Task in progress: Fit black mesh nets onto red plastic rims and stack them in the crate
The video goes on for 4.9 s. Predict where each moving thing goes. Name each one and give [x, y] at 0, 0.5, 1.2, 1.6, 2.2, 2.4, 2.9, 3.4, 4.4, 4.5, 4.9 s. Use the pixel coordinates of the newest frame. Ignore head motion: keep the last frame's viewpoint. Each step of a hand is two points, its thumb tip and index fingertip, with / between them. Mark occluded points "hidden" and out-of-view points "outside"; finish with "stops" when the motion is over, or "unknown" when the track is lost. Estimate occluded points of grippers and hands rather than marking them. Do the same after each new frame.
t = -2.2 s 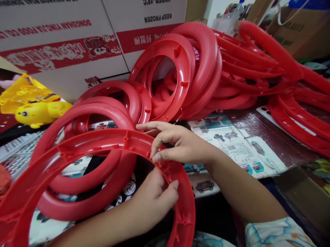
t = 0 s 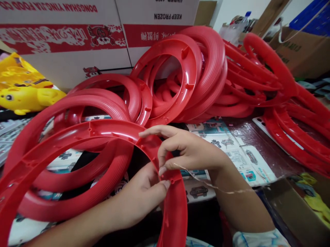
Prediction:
red plastic rim half: [89, 200] [86, 205] [83, 209] [84, 210] [84, 207] [87, 208] [91, 206] [87, 207] [88, 206] stops
thin wire light string: [211, 187] [211, 203] [168, 99] [170, 89] [155, 140] [159, 126] [166, 108] [154, 97] [189, 156] [187, 153] [190, 157]
left hand: [176, 176]/[176, 171] [172, 169]/[166, 150] [176, 180]/[177, 163] [173, 178]/[176, 156] [171, 171]/[170, 163] [174, 180]/[176, 169] [171, 175]/[177, 174] [170, 171]/[165, 164] [169, 169]/[168, 165] [171, 171]/[168, 167] [175, 179]/[173, 170]
right hand: [159, 168]/[164, 171] [160, 166]/[163, 170] [151, 168]/[152, 165] [147, 161]/[149, 159] [147, 161]/[151, 158] [146, 163]/[151, 160] [147, 160]/[152, 158] [151, 168]/[153, 166] [159, 166]/[162, 170] [159, 167]/[161, 171] [162, 172]/[164, 175]

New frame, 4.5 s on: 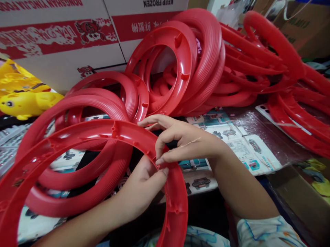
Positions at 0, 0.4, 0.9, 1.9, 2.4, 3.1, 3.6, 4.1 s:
red plastic rim half: [90, 200] [91, 198] [94, 199] [73, 207] [75, 202] [90, 187] [102, 182] [95, 187]
thin wire light string: [187, 144] [190, 148] [211, 138] [228, 157] [209, 163] [208, 142] [213, 160] [192, 158]
left hand: [172, 163]/[169, 159] [176, 170]/[174, 163] [170, 175]/[173, 158] [172, 163]/[169, 154] [169, 174]/[170, 158] [171, 192]/[188, 172] [176, 195]/[189, 177] [175, 175]/[181, 158]
right hand: [159, 160]/[161, 163] [162, 164]/[164, 167] [163, 159]/[165, 163] [161, 155]/[154, 163] [152, 155]/[150, 169] [158, 162]/[154, 171] [167, 172]/[165, 172] [161, 164]/[160, 165]

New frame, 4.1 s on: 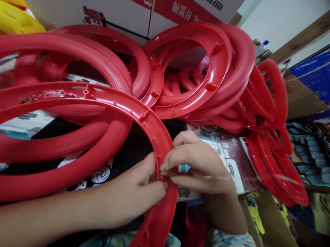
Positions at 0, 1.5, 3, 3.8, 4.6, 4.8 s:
red plastic rim half: [72, 178] [75, 190] [78, 191] [82, 198] [79, 204] [78, 206]
thin wire light string: [206, 177] [182, 87] [130, 161] [157, 153] [132, 158] [143, 158]
left hand: [170, 183]/[179, 166] [172, 182]/[174, 160] [175, 172]/[172, 161] [178, 183]/[177, 172] [178, 168]/[176, 163] [180, 175]/[176, 175]
right hand: [166, 171]/[166, 172] [157, 161]/[159, 159] [157, 150]/[160, 153] [157, 155]/[160, 154] [160, 151]/[157, 148] [163, 161]/[157, 156]

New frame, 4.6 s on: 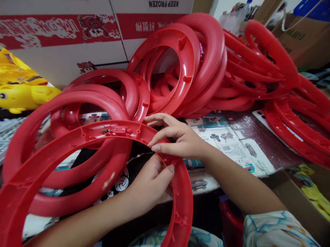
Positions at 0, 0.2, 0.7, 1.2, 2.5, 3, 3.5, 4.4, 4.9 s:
red plastic rim half: [97, 202] [97, 203] [103, 208] [107, 210] [103, 206] [104, 195] [110, 190] [107, 195] [100, 195]
thin wire light string: [129, 161] [138, 158] [141, 159] [159, 157] [168, 151] [162, 151] [164, 149] [162, 154] [161, 153]
left hand: [179, 161]/[177, 157] [181, 167]/[181, 168] [192, 179]/[186, 182] [193, 185]/[188, 185] [193, 176]/[187, 168] [185, 179]/[185, 172] [188, 179]/[184, 172] [184, 179]/[181, 171] [178, 171]/[172, 159]
right hand: [152, 149]/[150, 148] [155, 157]/[151, 155] [160, 164]/[159, 164] [158, 162]/[162, 157] [165, 157]/[165, 152] [163, 157]/[163, 153] [164, 158]/[163, 153] [157, 155]/[160, 153] [165, 151]/[167, 153]

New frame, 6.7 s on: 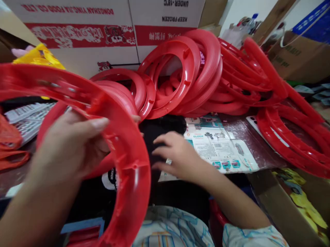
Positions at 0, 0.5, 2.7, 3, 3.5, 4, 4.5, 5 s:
red plastic rim half: [58, 186] outside [97, 215] [173, 212] [232, 168] [214, 162] [216, 165] [216, 165]
black mesh net with white logo: hidden hidden hidden [236, 207] [252, 198] [247, 204] outside outside
right hand: [152, 163]/[153, 153] [170, 175]/[163, 172] unknown

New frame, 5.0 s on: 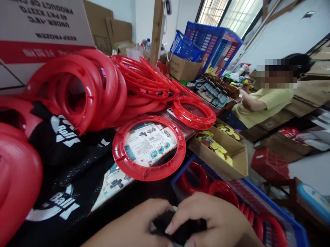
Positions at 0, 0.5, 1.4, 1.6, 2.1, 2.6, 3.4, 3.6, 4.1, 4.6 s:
red plastic rim half: [149, 147] [149, 147] [151, 154] [150, 152] [149, 151] [148, 151] [149, 150] [149, 151] [149, 151] [151, 152]
black mesh net with white logo: [173, 226] [163, 227] [150, 143] [147, 141] [146, 140] [145, 140] [146, 141] [146, 141] [146, 142] [147, 144]
left hand: outside/[176, 223] [155, 234]/[160, 240] [129, 134]/[131, 135] [130, 129]/[131, 128] [128, 125]/[129, 131] [127, 126]/[126, 133] [127, 126]/[127, 132] [126, 126]/[127, 132] [127, 127]/[128, 132] [128, 129]/[129, 133]
right hand: outside/[163, 234] outside/[168, 227] [137, 124]/[137, 126] [134, 124]/[133, 127] [131, 124]/[135, 126] [131, 124]/[136, 126] [130, 123]/[136, 125] [130, 123]/[136, 125] [130, 124]/[136, 126] [132, 125]/[138, 127]

